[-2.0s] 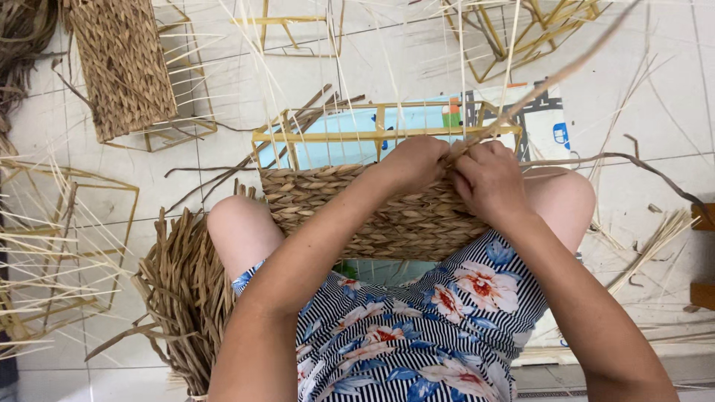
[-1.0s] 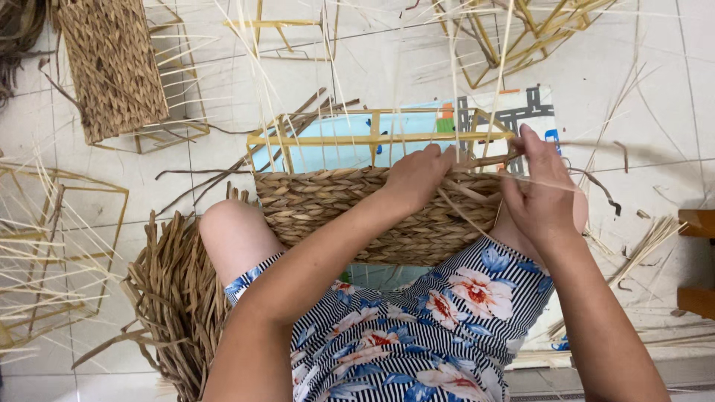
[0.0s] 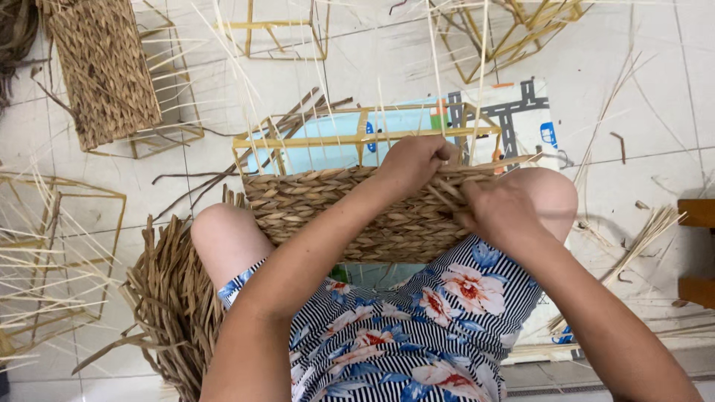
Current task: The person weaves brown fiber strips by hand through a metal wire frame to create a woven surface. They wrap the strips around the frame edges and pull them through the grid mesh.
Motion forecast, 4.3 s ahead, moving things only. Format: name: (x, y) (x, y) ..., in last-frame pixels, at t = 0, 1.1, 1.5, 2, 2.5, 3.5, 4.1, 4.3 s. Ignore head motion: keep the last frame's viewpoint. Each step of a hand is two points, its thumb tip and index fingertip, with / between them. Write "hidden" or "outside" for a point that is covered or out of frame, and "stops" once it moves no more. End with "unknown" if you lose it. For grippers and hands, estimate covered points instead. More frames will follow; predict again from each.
dark-tipped brown fiber strip: (492, 168) (548, 134) (610, 161) (603, 127) (528, 153) (604, 174) (609, 183) (612, 171)
long tapered brown fiber strip: hidden hidden hidden hidden (601, 141) (583, 127) hidden hidden
left hand: (440, 160)/(449, 157) (445, 168)/(450, 164) (448, 153)/(450, 144) (464, 167)/(465, 165) (466, 171)/(464, 166) (463, 166)/(463, 159) (472, 164)/(472, 158) (474, 162)/(474, 152)
right hand: (462, 217)/(473, 198) (504, 168)/(502, 156) (495, 177)/(498, 166) (504, 164)/(501, 161) (557, 141)/(563, 147) (495, 177)/(480, 188) (510, 172)/(508, 164) (501, 182)/(499, 167)

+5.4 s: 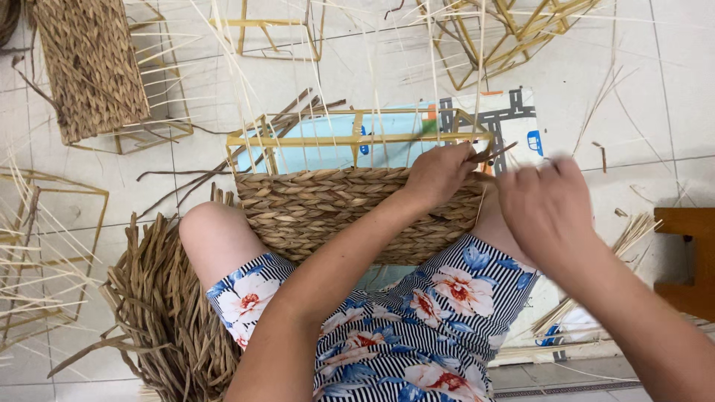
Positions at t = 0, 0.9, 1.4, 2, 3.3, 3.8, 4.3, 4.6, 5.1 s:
dark-tipped brown fiber strip: (494, 154) (499, 86) (444, 109) (446, 128) hidden hidden (556, 155) (565, 142) (543, 132)
long tapered brown fiber strip: hidden (507, 220) (514, 200) (650, 259) stops
wide tan fiber strip: hidden hidden hidden hidden (22, 298) (387, 247) (607, 214) (635, 187) (627, 153)
left hand: (473, 165)/(470, 162) (472, 164)/(470, 156) (464, 163)/(467, 161) (328, 180)/(331, 168) (27, 298)/(40, 294) (272, 244)/(278, 239) (486, 192)/(492, 182) (497, 164)/(497, 157) (482, 155)/(485, 151)
right hand: (517, 199)/(517, 193) (491, 143)/(499, 139) (508, 141)/(501, 142) (495, 143)/(510, 148) (421, 188)/(414, 187) (547, 237)/(516, 243) (540, 201)/(543, 203) (552, 166)/(555, 161) (536, 148)/(525, 147)

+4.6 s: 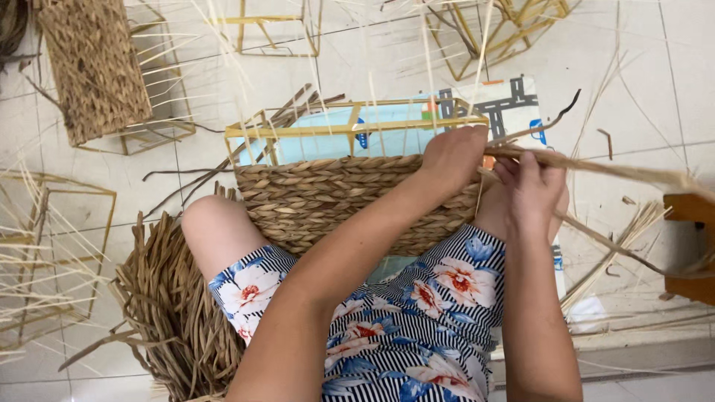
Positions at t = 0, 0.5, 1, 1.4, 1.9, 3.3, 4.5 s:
yellow wire basket frame with partly woven side: (357, 184) (353, 183) (353, 182) (353, 179) (399, 184) (358, 200) (262, 265)
dark-tipped brown fiber strip: (536, 128) (519, 122) (527, 118) (603, 108) (571, 133) hidden (427, 138)
long tapered brown fiber strip: (592, 234) (592, 234) (592, 234) (592, 234) (592, 234) hidden (510, 211)
wide tan fiber strip: (603, 170) (598, 140) (574, 123) (600, 153) (579, 150) hidden (478, 161)
left hand: (476, 152)/(476, 145) (463, 145)/(466, 141) (474, 149)/(471, 146) (476, 146)/(476, 140) (283, 153)/(284, 146) (286, 219)/(245, 199) (356, 207)/(353, 196)
right hand: (529, 154)/(532, 149) (514, 138)/(505, 137) (501, 139)/(499, 134) (502, 143)/(502, 134) (526, 150)/(526, 147) (500, 160)/(500, 158) (377, 190)/(377, 185)

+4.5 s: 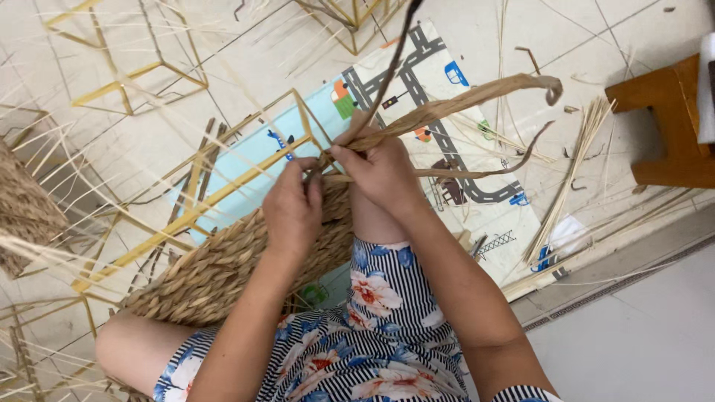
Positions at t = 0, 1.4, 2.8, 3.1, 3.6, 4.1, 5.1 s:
yellow wire basket frame with partly woven side: (229, 240) (237, 164) (249, 141) (236, 139) (225, 136) (218, 154) (247, 147)
dark-tipped brown fiber strip: (385, 78) (397, 49) (392, 36) (394, 35) (379, 35) (378, 62) hidden
long tapered brown fiber strip: (475, 174) (400, 166) (445, 154) (441, 154) (438, 148) (439, 158) hidden
wide tan fiber strip: (458, 103) (445, 75) (433, 59) (430, 60) (417, 57) (416, 73) hidden
bundle of thin pale sticks: (567, 179) (567, 179) (567, 179) (567, 179) (592, 183) (595, 203) (282, 269)
left hand: (315, 172)/(309, 159) (328, 122)/(328, 113) (336, 105)/(336, 97) (336, 106)/(336, 97) (329, 102)/(328, 95) (337, 112)/(334, 102) (281, 277)/(297, 264)
right hand: (336, 149)/(337, 143) (437, 172)/(439, 169) (484, 242)/(507, 247) (483, 243)/(501, 251) (535, 242)/(526, 238) (584, 258)/(582, 256) (392, 266)/(388, 230)

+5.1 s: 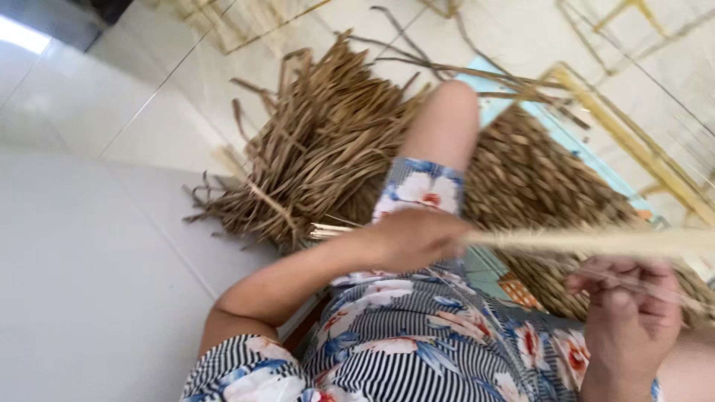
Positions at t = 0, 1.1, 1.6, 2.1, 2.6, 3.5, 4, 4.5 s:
yellow wire basket frame with partly woven side: (564, 190) (564, 190) (564, 190) (564, 190) (564, 190) (482, 114) (476, 111) (467, 110)
bundle of thin pale sticks: (514, 239) (403, 142) (371, 153) (260, 154) (265, 179) stops
single thin pale stick: hidden hidden (381, 69) (477, 63) (623, 53) hidden outside outside
left hand: (459, 241)/(466, 236) (373, 201)/(378, 199) (344, 195)/(352, 191) (254, 170)/(248, 164) (457, 159)/(453, 151) (694, 122)/(691, 114) (674, 113)/(680, 99) (688, 109)/(666, 109)
right hand: (607, 294)/(622, 259) (476, 88)/(478, 75) (557, 55)/(564, 62) unknown

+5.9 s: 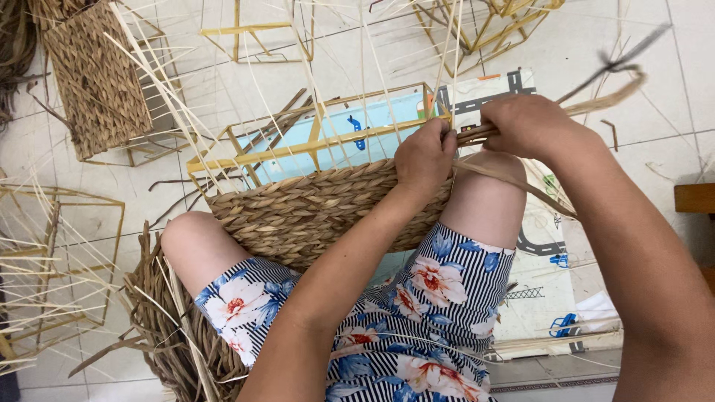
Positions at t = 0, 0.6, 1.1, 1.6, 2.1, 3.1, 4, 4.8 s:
dark-tipped brown fiber strip: (575, 92) (556, 68) (589, 62) (444, 299) (411, 268) (407, 261) (430, 277) (431, 271)
long tapered brown fiber strip: (531, 190) (531, 190) (531, 190) (543, 197) (579, 151) (430, 116) (432, 133) (398, 148)
wide tan fiber strip: (581, 107) (555, 91) (594, 74) (442, 293) (403, 279) (403, 286) (424, 295) (425, 289)
left hand: (455, 131)/(447, 133) (456, 135)/(449, 136) (454, 136)/(449, 134) (459, 153)/(452, 140) (441, 149)/(448, 134) (444, 136)/(433, 136) (443, 174)/(446, 169) (448, 177)/(441, 163)
right hand: (490, 141)/(490, 128) (478, 136)/(476, 130) (482, 130)/(482, 126) (426, 203)/(425, 187) (469, 151)/(470, 150) (461, 122)/(456, 123) (447, 151)/(451, 144) (419, 186)/(421, 161)

